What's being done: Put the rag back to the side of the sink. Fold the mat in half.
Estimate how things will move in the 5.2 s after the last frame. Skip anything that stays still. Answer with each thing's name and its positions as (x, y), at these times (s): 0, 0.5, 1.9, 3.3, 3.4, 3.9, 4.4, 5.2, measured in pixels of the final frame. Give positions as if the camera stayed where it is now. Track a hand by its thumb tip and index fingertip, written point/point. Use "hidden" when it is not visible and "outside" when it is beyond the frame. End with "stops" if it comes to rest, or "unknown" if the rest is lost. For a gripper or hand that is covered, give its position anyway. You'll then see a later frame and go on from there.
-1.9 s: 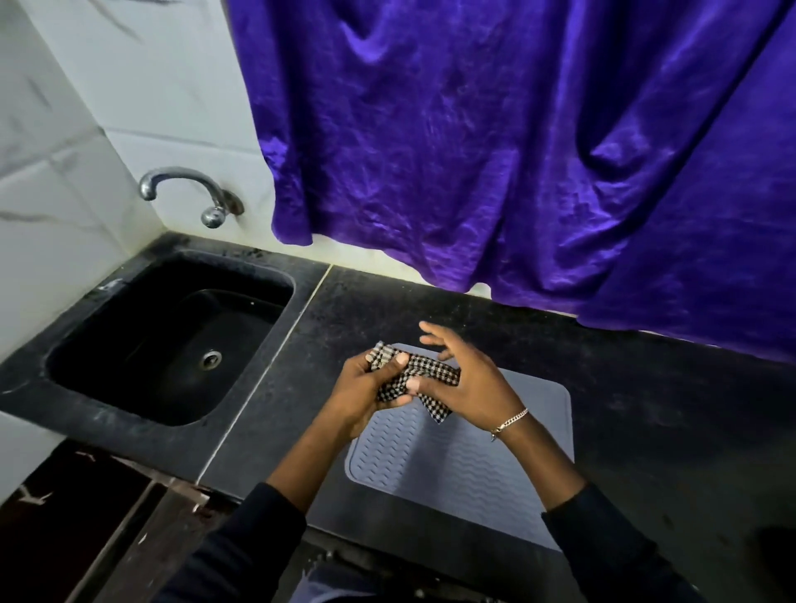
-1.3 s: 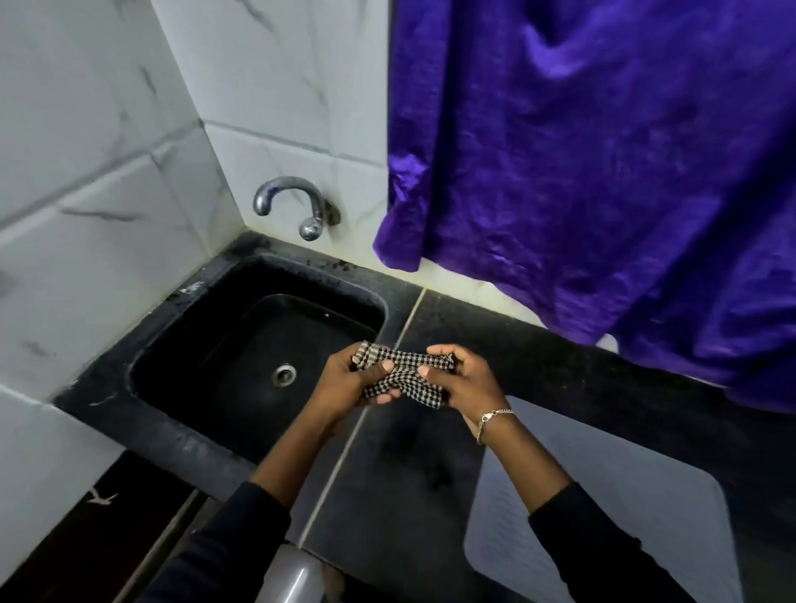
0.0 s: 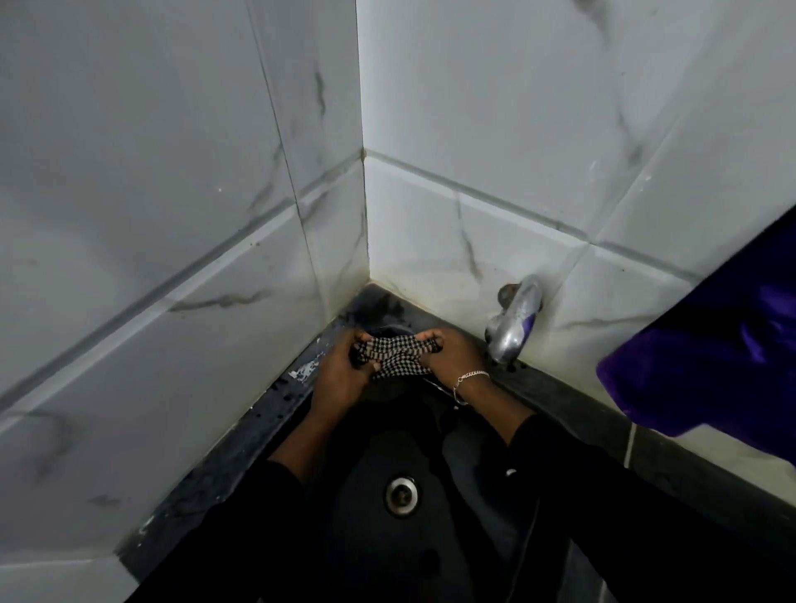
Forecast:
black and white checkered rag: (397, 354) (381, 313) stops
left hand: (376, 368)/(369, 343) (359, 326)/(359, 299) outside/(562, 514) outside outside outside outside outside
right hand: (425, 360)/(419, 344) (408, 322)/(396, 309) outside/(660, 554) outside outside outside outside outside

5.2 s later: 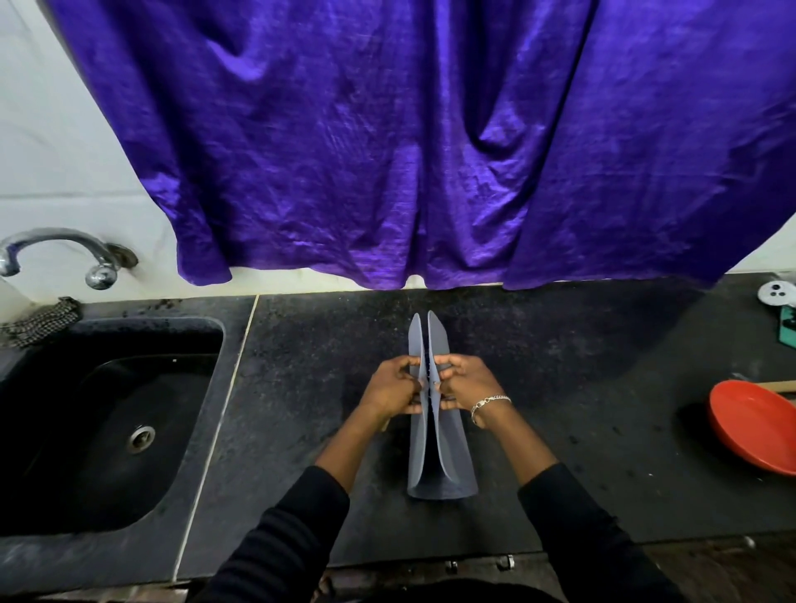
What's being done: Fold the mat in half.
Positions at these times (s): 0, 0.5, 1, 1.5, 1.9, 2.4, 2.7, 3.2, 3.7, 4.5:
gray silicone drying mat: (437, 420) (437, 420) (437, 421) (438, 421) (435, 425) (388, 399) (324, 390) (257, 376) (255, 384) (265, 385)
left hand: (424, 385)/(432, 367) (428, 383)/(431, 365) (434, 383)/(427, 365) (416, 378)/(426, 349) (414, 368)/(418, 355) (349, 368)/(354, 358) (294, 365)/(293, 358) (238, 363)/(239, 353) (243, 378)/(244, 373) (251, 425)/(240, 425)
right hand: (438, 390)/(423, 365) (439, 391)/(425, 367) (426, 391)/(428, 362) (443, 400)/(433, 391) (435, 406)/(435, 393) (427, 395)/(427, 396) (379, 372)/(372, 370) (321, 354)/(312, 354) (316, 371)/(309, 369) (309, 338)/(308, 340)

